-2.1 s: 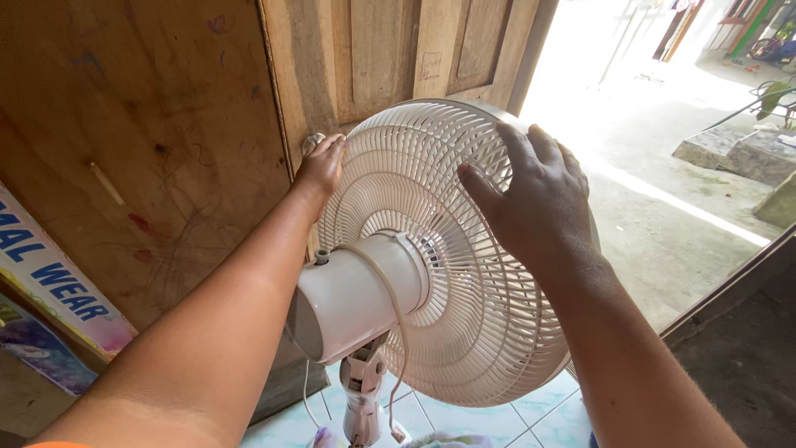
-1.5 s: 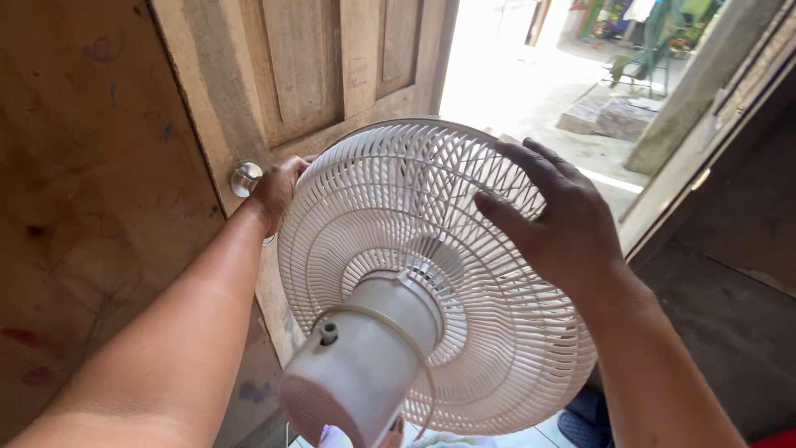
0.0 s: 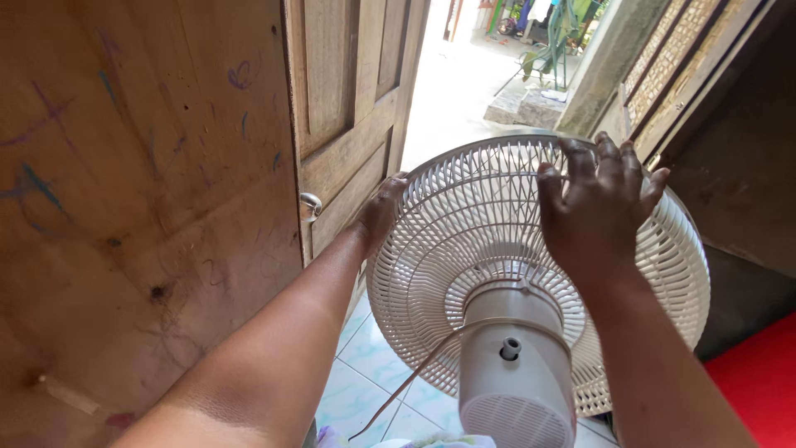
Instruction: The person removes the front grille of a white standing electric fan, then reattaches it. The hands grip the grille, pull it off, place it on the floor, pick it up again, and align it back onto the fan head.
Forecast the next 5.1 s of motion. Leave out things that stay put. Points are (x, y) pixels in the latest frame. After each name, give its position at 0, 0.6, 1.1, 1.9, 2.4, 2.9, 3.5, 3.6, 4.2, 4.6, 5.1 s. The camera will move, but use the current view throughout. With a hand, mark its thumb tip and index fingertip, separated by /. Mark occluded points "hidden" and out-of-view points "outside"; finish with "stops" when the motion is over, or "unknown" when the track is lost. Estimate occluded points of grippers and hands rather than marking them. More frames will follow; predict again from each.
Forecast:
white standing fan: (512, 305) (534, 298) (536, 298) (517, 300) (509, 309) (503, 305) (518, 302) (518, 302) (509, 313) (515, 314) (517, 299)
gray round front fan grille: (535, 255) (535, 240) (531, 236) (522, 241) (524, 252) (527, 250) (533, 243) (532, 243) (511, 250) (450, 317) (428, 342)
left hand: (398, 179)/(421, 183) (407, 182)/(400, 173) (411, 192)/(393, 168) (395, 167)/(417, 175) (405, 162)/(432, 183) (413, 156)/(433, 182) (404, 163)/(434, 186) (402, 170)/(430, 189) (408, 166)/(433, 184) (403, 191)/(423, 204) (403, 193)/(426, 210)
right hand: (539, 174)/(566, 138) (399, 276)/(453, 210) (400, 278)/(443, 215) (437, 225)/(481, 148) (437, 210)/(486, 143) (434, 205)/(481, 143) (433, 218)/(478, 136) (433, 216)/(480, 139) (427, 214)/(474, 145) (430, 220)/(472, 149) (434, 223)/(469, 148)

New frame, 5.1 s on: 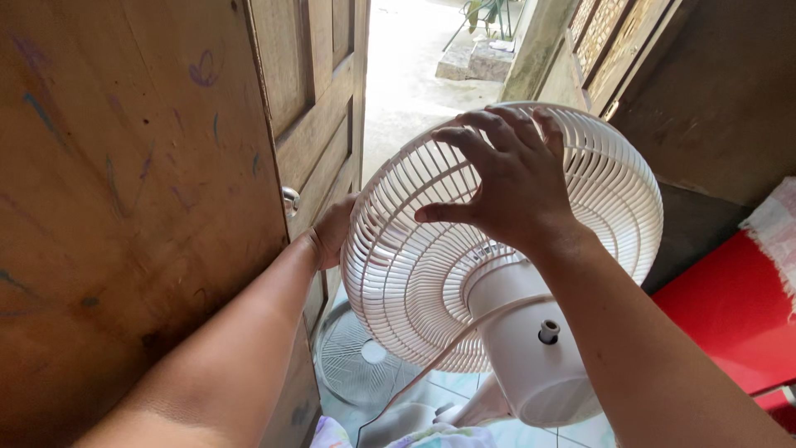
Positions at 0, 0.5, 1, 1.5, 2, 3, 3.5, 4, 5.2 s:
white standing fan: (507, 280) (509, 281) (505, 271) (523, 266) (495, 288) (597, 112) stops
gray round front fan grille: (371, 352) (371, 352) (371, 352) (371, 352) (371, 352) (371, 352) (371, 352) (371, 352) (420, 224)
left hand: (378, 189)/(403, 202) (351, 194)/(378, 200) (403, 180)/(389, 142) (682, 278)/(711, 230) (701, 280)/(686, 231) (589, 240)/(564, 221) (527, 256)/(501, 253) (477, 283)/(456, 287) (455, 263)/(446, 285)
right hand: (418, 222)/(445, 136) (442, 198)/(479, 122) (584, 181)/(624, 148) (711, 185)/(679, 186) (648, 210)/(622, 219) (571, 216)/(558, 225) (503, 248)/(498, 256) (466, 284)/(469, 291) (480, 244)/(476, 246)

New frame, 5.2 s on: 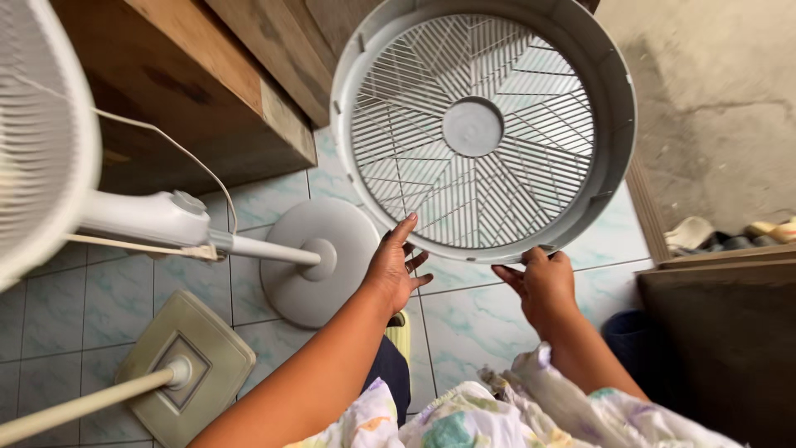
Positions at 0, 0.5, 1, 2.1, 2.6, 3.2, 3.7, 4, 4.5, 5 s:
gray round front fan grille: (474, 127) (444, 90) (446, 16) (398, 8) (470, 35) (366, 115) (283, 49) outside outside outside
left hand: (412, 221)/(406, 229) (376, 202)/(374, 212) (319, 178)/(302, 171) (362, 187)/(354, 197) outside (28, 155)/(140, 177) outside outside unknown
right hand: (527, 251)/(525, 247) (485, 220)/(527, 177) (367, 284)/(365, 250) outside outside outside (438, 87)/(454, 106) (494, 59)/(434, 145) (431, 72)/(392, 137) (378, 94)/(357, 159)

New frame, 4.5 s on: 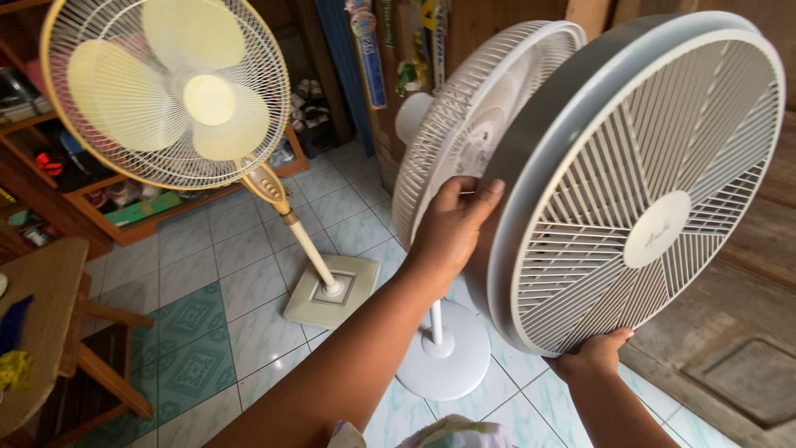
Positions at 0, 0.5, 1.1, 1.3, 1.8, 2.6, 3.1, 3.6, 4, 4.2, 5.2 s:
white standing fan: (448, 156) (448, 156) (448, 156) (448, 156) (434, 138) (429, 134) (433, 136) (442, 138) (445, 139) (439, 140) (431, 144)
gray round front fan grille: (641, 212) (607, 188) (591, 185) (589, 182) (565, 192) (542, 178) (528, 158) (531, 132) (535, 132) (530, 128) (530, 150)
left hand: (500, 182)/(499, 185) (496, 184)/(466, 144) (499, 202)/(432, 148) (497, 200)/(431, 140) (494, 209)/(436, 147) (474, 210)/(419, 152) (482, 205)/(426, 150) (487, 206)/(431, 152) (488, 208)/(434, 155) (490, 212)/(435, 158) (477, 204)/(421, 153)
right hand: (632, 328)/(582, 325) (603, 307)/(558, 311) (592, 305)/(552, 310) (590, 303)/(550, 308) (558, 281)/(516, 294) (537, 258)/(503, 265) (525, 238)/(493, 238) (531, 203)/(492, 212) (539, 167)/(542, 175) (541, 166)/(535, 169) (550, 192)/(522, 200)

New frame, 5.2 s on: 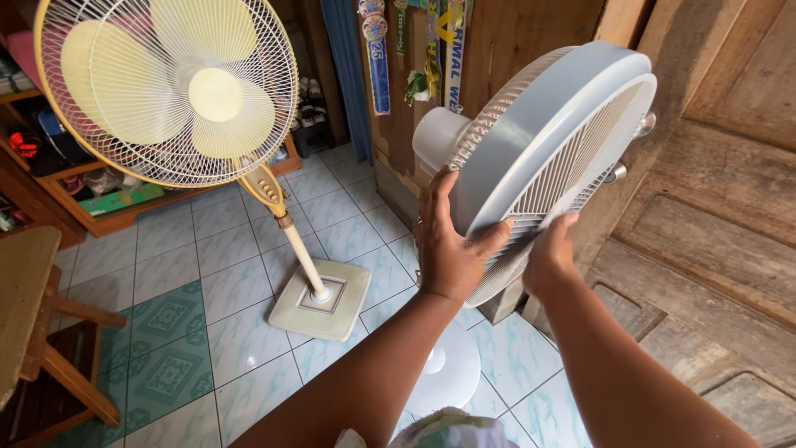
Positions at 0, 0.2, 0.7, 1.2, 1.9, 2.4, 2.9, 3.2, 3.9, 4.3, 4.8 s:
white standing fan: (454, 156) (456, 161) (456, 163) (444, 160) (437, 164) (442, 171) (450, 161) (455, 163) (466, 155) (442, 149) (442, 142)
gray round front fan grille: (556, 168) (558, 167) (550, 149) (539, 151) (540, 149) (538, 153) (543, 148) (553, 165) (555, 156) (536, 149) (534, 163)
left hand: (510, 223)/(455, 168) (511, 225)/(454, 170) (520, 233)/(463, 174) (495, 245)/(448, 186) (507, 239)/(459, 183) (510, 237)/(462, 185) (506, 230)/(457, 177) (507, 227)/(453, 176) (508, 236)/(455, 182) (500, 241)/(447, 175) (464, 197)/(468, 165)
right hand: (567, 209)/(534, 214) (540, 223)/(512, 234) (573, 182)/(526, 170) (563, 178)/(530, 168) (561, 177)/(529, 166) (564, 180)/(540, 164) (556, 184)/(572, 168) (547, 222)/(541, 226) (575, 184)/(525, 181) (563, 177)/(522, 169) (570, 173)/(526, 167)

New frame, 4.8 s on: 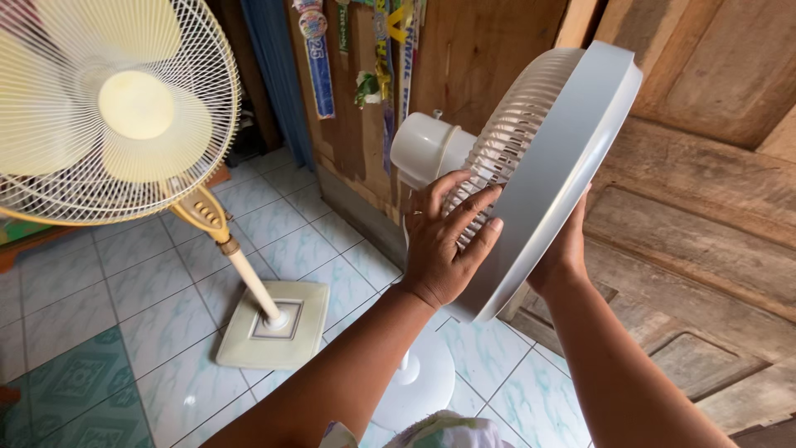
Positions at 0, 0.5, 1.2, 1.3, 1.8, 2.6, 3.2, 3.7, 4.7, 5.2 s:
white standing fan: (473, 168) (449, 160) (425, 168) (425, 169) (423, 167) (417, 167) (420, 167) (419, 172) (427, 165) (442, 162)
gray round front fan grille: (560, 180) (568, 178) (551, 175) (547, 173) (552, 166) (553, 164) (562, 157) (567, 156) (573, 149) (570, 176)
left hand: (500, 226)/(497, 190) (530, 227)/(513, 167) (519, 227)/(512, 171) (521, 230)/(513, 173) (524, 235)/(515, 166) (525, 238)/(518, 173) (524, 247)/(516, 188) (532, 268)/(540, 206) (537, 238)/(528, 206) (567, 174)/(548, 160)
right hand: (592, 186)/(532, 178) (567, 190)/(546, 170) (620, 185)/(549, 173) (614, 178)/(546, 167) (604, 177)/(550, 170) (609, 181)/(566, 169) (614, 188)/(571, 170) (623, 201)/(593, 174) (625, 190)/(584, 170) (635, 180)/(592, 159)

